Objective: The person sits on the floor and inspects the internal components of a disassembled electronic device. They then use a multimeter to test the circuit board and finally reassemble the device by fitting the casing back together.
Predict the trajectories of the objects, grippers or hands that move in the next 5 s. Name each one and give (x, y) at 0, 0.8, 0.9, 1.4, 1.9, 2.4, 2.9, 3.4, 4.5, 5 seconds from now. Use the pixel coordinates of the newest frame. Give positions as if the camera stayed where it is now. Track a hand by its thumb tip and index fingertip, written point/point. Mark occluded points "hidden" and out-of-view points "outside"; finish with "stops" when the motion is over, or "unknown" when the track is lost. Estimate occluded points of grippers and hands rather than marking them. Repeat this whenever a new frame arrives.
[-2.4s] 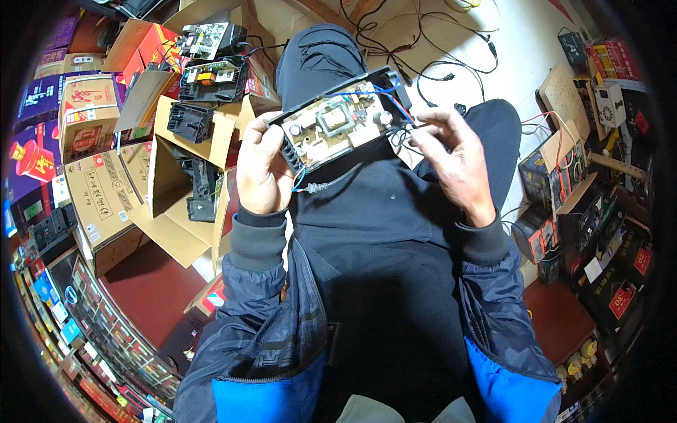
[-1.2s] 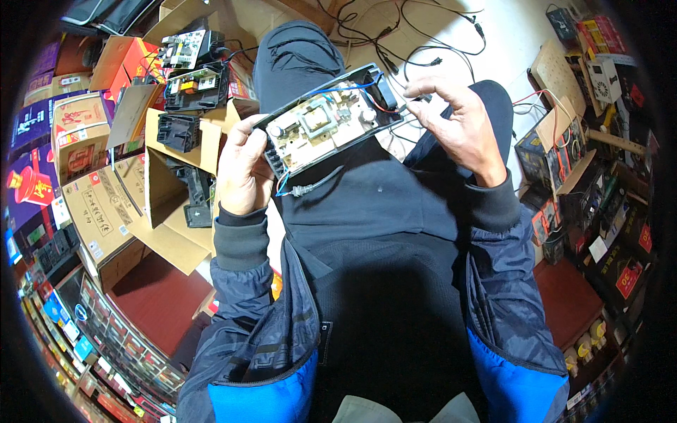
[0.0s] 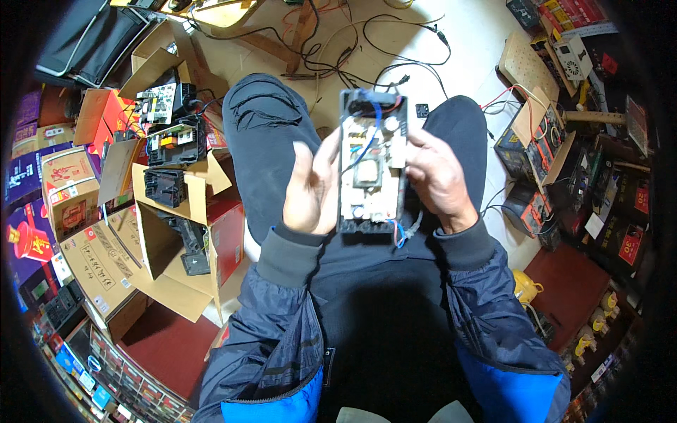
open black charger case with circuit board: (372, 161) (354, 167) (355, 168) (358, 170) (360, 172) (361, 170) (362, 171) (361, 166) (362, 169) (361, 172)
left hand: (303, 143)/(356, 129) (313, 131)/(367, 125) (314, 131)/(367, 127) (320, 134)/(365, 131) (320, 136)/(367, 134) (326, 135)/(368, 133) (325, 134)/(373, 136) (328, 129)/(379, 127) stops
right hand: (405, 147)/(379, 129) (381, 165)/(382, 135) (380, 167)/(382, 138) (382, 167)/(387, 140) (382, 172)/(388, 144) (384, 167)/(390, 141) (383, 165)/(391, 141) (382, 173)/(383, 136) (372, 178)/(372, 150) (372, 181)/(374, 155)

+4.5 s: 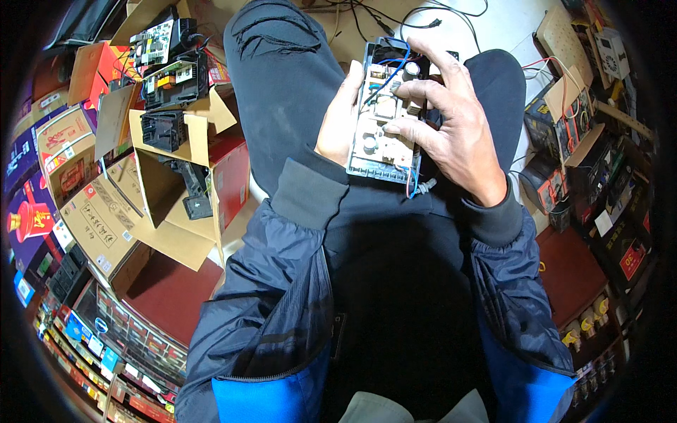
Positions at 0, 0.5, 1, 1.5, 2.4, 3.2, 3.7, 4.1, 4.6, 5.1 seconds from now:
open black charger case with circuit board: (389, 112) (389, 115) (391, 112) (391, 113) (392, 112) (391, 114) (389, 115) (388, 115) (380, 97) (368, 90)
left hand: (350, 64)/(405, 64) (351, 63)/(407, 66) (351, 63)/(403, 64) (348, 63)/(403, 63) (349, 62)/(401, 62) (346, 62)/(402, 60) (348, 66)/(400, 63) (347, 65)/(399, 63) (384, 98)/(402, 69) (377, 89)/(392, 62)
right hand: (401, 124)/(406, 92) (402, 128)/(407, 98) (405, 128)/(413, 98) (401, 129)/(407, 98) (405, 128)/(408, 94) (402, 129)/(406, 96) (400, 135)/(406, 99) (397, 133)/(404, 99) (450, 155)/(453, 96) (428, 163)/(433, 143)

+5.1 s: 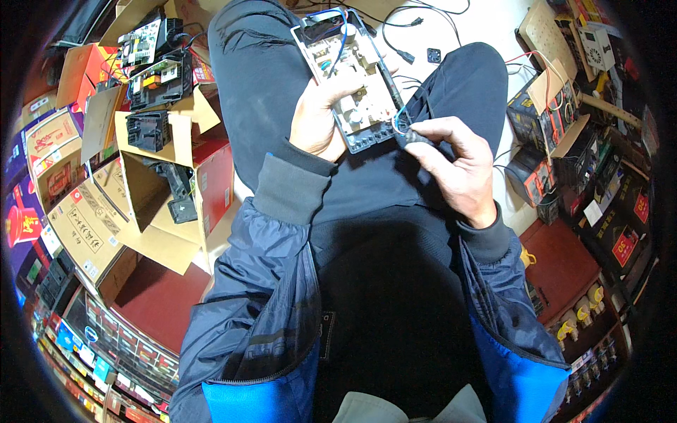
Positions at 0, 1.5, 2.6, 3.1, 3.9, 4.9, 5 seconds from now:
open black charger case with circuit board: (349, 81) (344, 75) (343, 69) stops
left hand: (357, 79)/(373, 55) (355, 75)/(359, 46) (353, 71)/(355, 40) (350, 66)/(358, 34) (351, 70)/(355, 40) (349, 67)/(356, 36) (349, 67)/(353, 34)
right hand: (411, 151)/(415, 131) (375, 144)/(386, 144) (386, 134)/(380, 156) (377, 141)/(377, 157) (384, 131)/(376, 152) stops

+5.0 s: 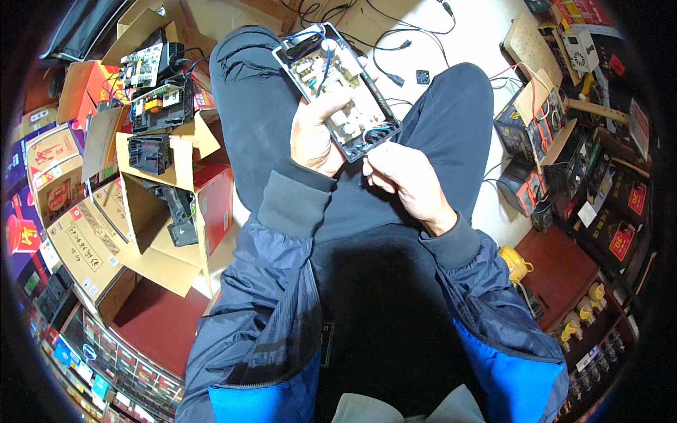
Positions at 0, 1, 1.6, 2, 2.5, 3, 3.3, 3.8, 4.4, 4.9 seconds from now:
open black charger case with circuit board: (336, 93) (334, 93) (335, 94) (334, 91) (352, 77) (356, 74) (357, 80) (360, 86) stops
left hand: (344, 95)/(347, 63) (343, 94)/(345, 61) (344, 95)/(343, 65) (343, 92)/(345, 66) (363, 81)/(373, 51) (367, 77)/(381, 50) (368, 82)/(381, 56) (368, 89)/(380, 62) (367, 86)/(382, 60) (367, 89)/(376, 68)
right hand: (374, 155)/(366, 176) (374, 164)/(371, 165) (383, 149)/(366, 162) (378, 144)/(365, 162) (412, 117)/(399, 102) (400, 131)/(401, 115) (397, 131)/(398, 123) (389, 140)/(395, 134) (400, 136)/(402, 125) (392, 155)/(379, 135)

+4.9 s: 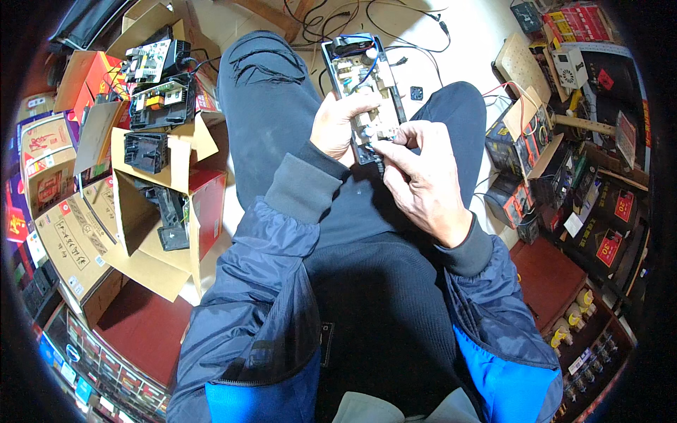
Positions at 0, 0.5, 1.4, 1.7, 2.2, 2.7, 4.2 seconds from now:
open black charger case with circuit board: (366, 99) (367, 97) (366, 102) (366, 100) (382, 112) (384, 122) (376, 129)
left hand: (371, 100)/(380, 82) (375, 97)/(386, 78) (374, 103)/(383, 81) (373, 100)/(387, 77) (367, 96)/(403, 86) (334, 74)/(396, 82) (335, 83)/(384, 98)
right hand: (393, 163)/(382, 144) (402, 165)/(392, 138) (382, 174)/(381, 148) (401, 173)/(404, 152) (431, 125)/(437, 94) (410, 126)/(415, 95) (399, 124)/(406, 101)

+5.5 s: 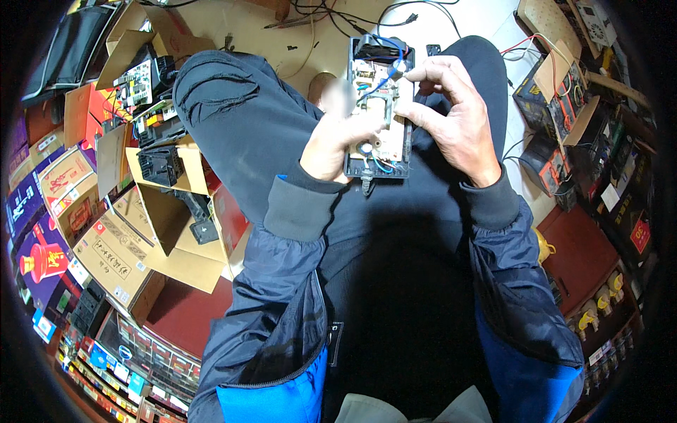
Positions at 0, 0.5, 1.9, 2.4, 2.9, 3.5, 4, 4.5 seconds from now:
open black charger case with circuit board: (380, 109) (379, 110) (385, 111) (384, 108) (369, 95) (358, 90) stops
left hand: (366, 104)/(387, 90) (377, 128)/(381, 91) (391, 139)/(393, 88) (378, 121)/(392, 87) (366, 107)/(376, 72) (362, 102)/(362, 68) (367, 105)/(367, 67) (368, 106)/(369, 68)
right hand: (402, 112)/(410, 82) (400, 115)/(411, 83) (413, 113)/(413, 77) (410, 108)/(410, 75) (418, 102)/(422, 70) (401, 145)/(413, 117) (395, 136)/(406, 116) (397, 130)/(402, 112)

